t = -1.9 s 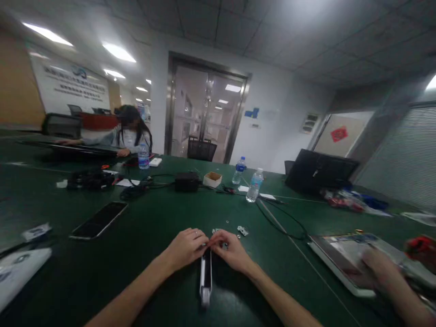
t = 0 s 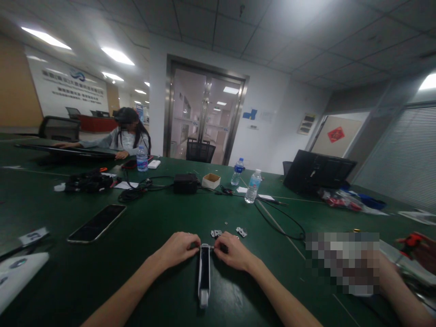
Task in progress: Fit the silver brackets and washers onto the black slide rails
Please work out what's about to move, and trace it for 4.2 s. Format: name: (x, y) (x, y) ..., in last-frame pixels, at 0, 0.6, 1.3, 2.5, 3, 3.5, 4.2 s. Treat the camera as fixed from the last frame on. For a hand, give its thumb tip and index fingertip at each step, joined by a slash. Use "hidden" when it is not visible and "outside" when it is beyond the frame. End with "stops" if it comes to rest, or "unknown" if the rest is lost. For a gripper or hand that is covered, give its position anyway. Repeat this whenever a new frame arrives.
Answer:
right hand: (217, 250)/(216, 253) (228, 238)/(225, 239) (230, 239)/(225, 241) (228, 237)/(227, 240) (226, 238)/(226, 242) (219, 236)/(218, 241) (213, 242)/(213, 248)

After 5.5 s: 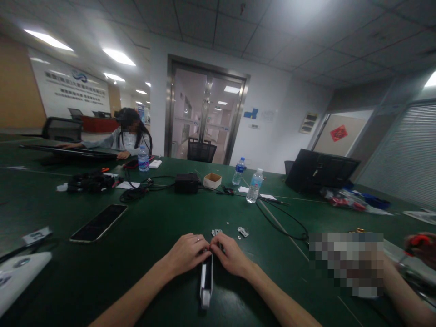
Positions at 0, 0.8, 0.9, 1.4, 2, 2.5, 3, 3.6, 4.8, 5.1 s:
left hand: (208, 252)/(207, 252) (207, 252)/(207, 249) (207, 251)/(208, 249) (207, 249)/(207, 249) (207, 250)/(207, 249) (207, 250)/(208, 249) (203, 249)/(206, 247) (196, 247)/(198, 246) (199, 248)/(202, 248) (200, 249)/(204, 248)
right hand: (212, 245)/(213, 251) (212, 247)/(213, 252) (212, 248)/(213, 252) (212, 248)/(213, 252) (211, 248)/(213, 253) (211, 249)/(212, 254) (214, 246)/(215, 251) (244, 226)/(243, 229) (243, 241)/(240, 240) (239, 244)/(237, 241)

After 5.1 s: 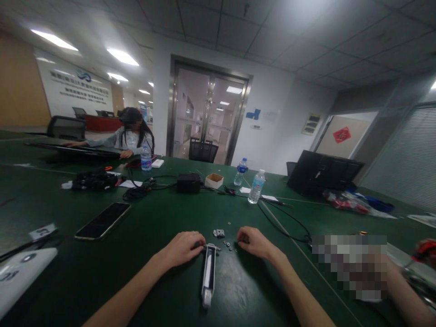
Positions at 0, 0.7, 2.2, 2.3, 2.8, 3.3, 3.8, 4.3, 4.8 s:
right hand: (241, 244)/(239, 241) (240, 255)/(238, 252) (238, 259)/(234, 255) (238, 260)/(234, 255) (235, 261)/(233, 256) (232, 262)/(232, 257) (232, 259)/(230, 255) (228, 253)/(226, 251) (226, 251)/(224, 249)

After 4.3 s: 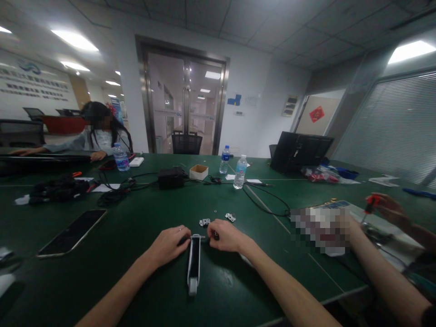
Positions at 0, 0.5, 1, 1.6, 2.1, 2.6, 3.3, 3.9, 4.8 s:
left hand: (188, 241)/(190, 240) (189, 240)/(190, 240) (189, 240)/(190, 241) (187, 235)/(192, 229) (194, 240)/(198, 240) (193, 243)/(197, 241) (183, 243)/(187, 242) (187, 243)/(188, 240) (189, 243)/(190, 241)
right hand: (213, 241)/(211, 240) (211, 240)/(209, 239) (208, 240)/(206, 239) (207, 238)/(204, 237) (202, 238)/(201, 240) (198, 239)/(201, 238) (217, 218)/(214, 217) (220, 220)/(218, 222) (208, 236)/(207, 238)

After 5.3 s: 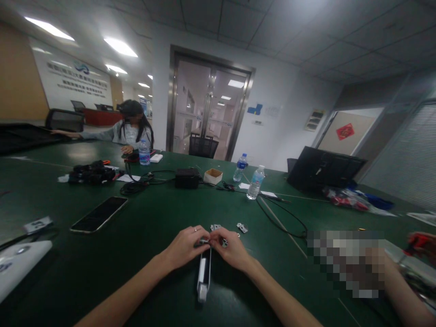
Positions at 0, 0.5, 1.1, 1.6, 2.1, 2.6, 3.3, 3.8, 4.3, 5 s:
left hand: (207, 246)/(209, 241) (206, 246)/(208, 242) (199, 243)/(202, 242) (195, 245)/(197, 244) (198, 244)/(197, 242) (198, 243)/(198, 242) (198, 243)/(198, 242) (201, 244)/(200, 244) (201, 245)/(201, 241) (203, 241)/(201, 240)
right hand: (211, 242)/(208, 241) (210, 243)/(210, 242) (214, 240)/(212, 241) (218, 246)/(216, 248) (215, 245)/(216, 246) (215, 244)/(215, 246) (215, 244)/(215, 246) (214, 245)/(215, 247) (222, 232)/(217, 230) (219, 233)/(217, 234)

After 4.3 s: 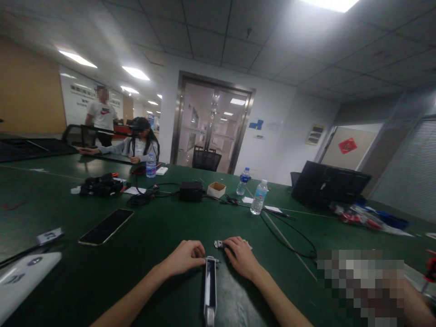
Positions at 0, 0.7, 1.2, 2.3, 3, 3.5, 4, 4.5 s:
silver bracket: (219, 244) (218, 245) (204, 259) (194, 256) (195, 259) (197, 259) (199, 262) (198, 266)
left hand: (206, 262)/(206, 257) (208, 257)/(206, 256) (210, 250)/(210, 250) (197, 247)/(198, 249) (196, 251)/(198, 253) (200, 250)/(201, 253) (202, 251)/(202, 253) (199, 255)/(201, 255)
right hand: (226, 248)/(222, 246) (224, 250)/(222, 251) (215, 257)/(208, 257) (223, 263)/(221, 264) (224, 265)/(222, 266) (225, 265)/(222, 267) (224, 264)/(221, 266) (235, 247)/(234, 243)

